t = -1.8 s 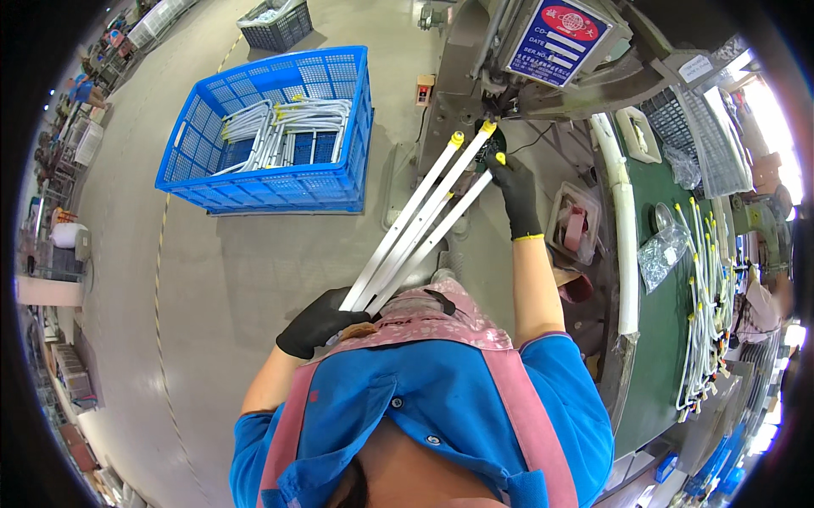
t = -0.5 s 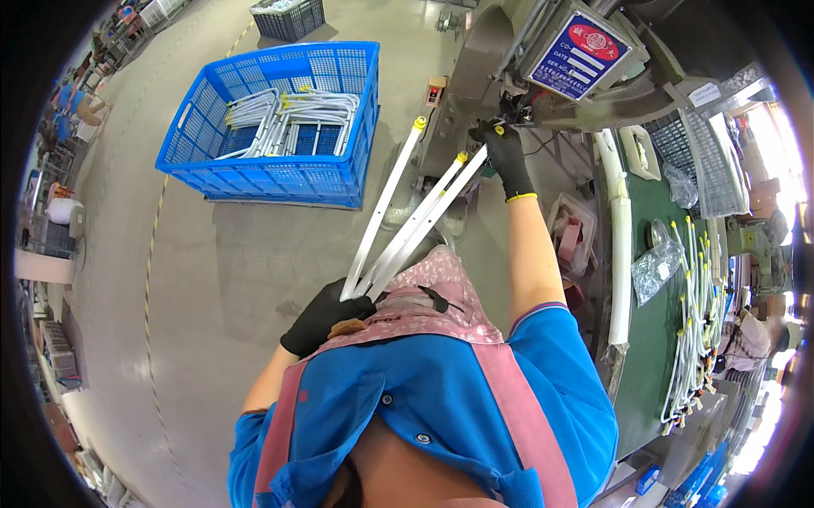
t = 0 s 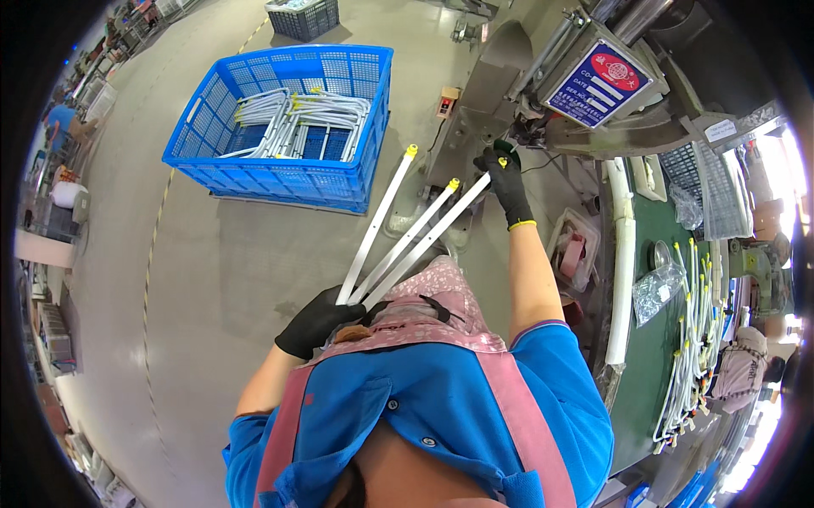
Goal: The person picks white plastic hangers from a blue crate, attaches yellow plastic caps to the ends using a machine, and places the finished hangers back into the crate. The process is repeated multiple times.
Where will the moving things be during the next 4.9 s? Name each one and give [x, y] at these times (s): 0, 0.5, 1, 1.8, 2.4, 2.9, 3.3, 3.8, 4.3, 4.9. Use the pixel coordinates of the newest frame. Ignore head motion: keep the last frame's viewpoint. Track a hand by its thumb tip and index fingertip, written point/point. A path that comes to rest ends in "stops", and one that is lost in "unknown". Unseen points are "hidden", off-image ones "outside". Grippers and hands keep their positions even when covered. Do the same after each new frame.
bunch of white U-shaped hangers with yellow caps: [401, 244] [407, 241] [383, 240] [479, 223] [474, 249] [495, 239] [464, 249] [440, 253] [432, 246] [421, 250]
left hand: [362, 312]/[369, 299] [364, 313]/[369, 300] [383, 287]/[389, 259] [431, 227]/[464, 178] [440, 330]/[443, 318] [479, 292]/[484, 269] [419, 319]/[424, 298] [390, 326]/[396, 302] [382, 312]/[393, 295] [379, 313]/[387, 301]
right hand: [482, 156]/[485, 155] [491, 199]/[480, 202] [481, 237]/[466, 246] [538, 249]/[499, 233] [515, 206]/[495, 199] [446, 318]/[431, 309] [550, 188]/[549, 175] [507, 164]/[509, 151] [503, 159]/[507, 156] [484, 153]/[486, 153]

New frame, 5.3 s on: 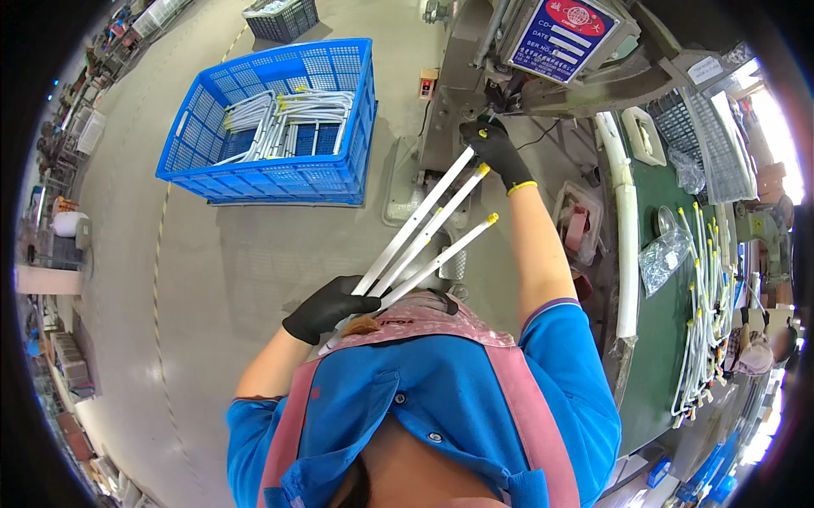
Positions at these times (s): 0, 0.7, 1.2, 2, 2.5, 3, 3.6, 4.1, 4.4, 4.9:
bunch of white U-shaped hangers with yellow caps: [417, 241] [423, 235] [419, 232] [406, 232] [404, 232] [394, 225] [380, 227] [380, 228] [380, 230] [368, 243]
left hand: [378, 303]/[385, 291] [383, 302]/[387, 291] [379, 299]/[386, 287] [365, 308]/[374, 296] [360, 307]/[370, 295] [353, 304]/[360, 287] [356, 297]/[361, 283] [348, 302]/[356, 286] [350, 306]/[355, 292] [340, 324]/[341, 305]
right hand: [465, 134]/[468, 130] [492, 154]/[490, 152] [498, 138]/[496, 134] [479, 136]/[481, 129] [486, 187]/[486, 182] [495, 140]/[494, 131] [482, 130]/[484, 121] [479, 143]/[480, 137] [479, 165]/[475, 159] [464, 155]/[435, 155]

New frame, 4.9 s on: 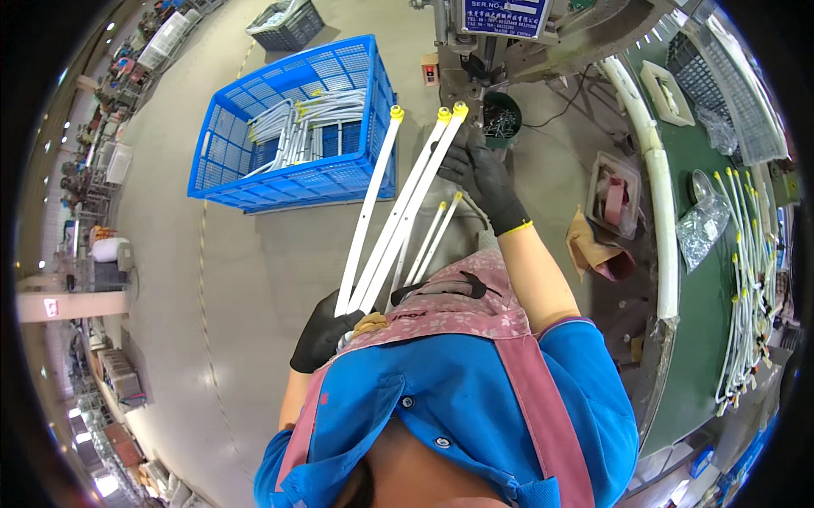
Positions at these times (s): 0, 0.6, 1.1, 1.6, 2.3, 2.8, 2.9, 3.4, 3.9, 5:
bunch of white U-shaped hangers with yellow caps: [389, 235] [396, 304] [402, 427] outside outside [401, 475] [401, 475] [401, 475] hidden hidden
left hand: [363, 316]/[365, 297] [448, 387]/[426, 366] [439, 460]/[411, 444] outside outside [482, 426]/[487, 424] [481, 421]/[485, 421] [367, 402]/[372, 404] [308, 285]/[307, 284] [298, 162]/[293, 160]
right hand: [472, 136]/[445, 140] [415, 219]/[388, 212] [444, 372]/[439, 377] [481, 497]/[475, 501] [446, 492]/[437, 492] [436, 389]/[428, 381] [442, 364]/[437, 352] [418, 278]/[420, 269] [376, 206]/[379, 200] [365, 199]/[373, 172]

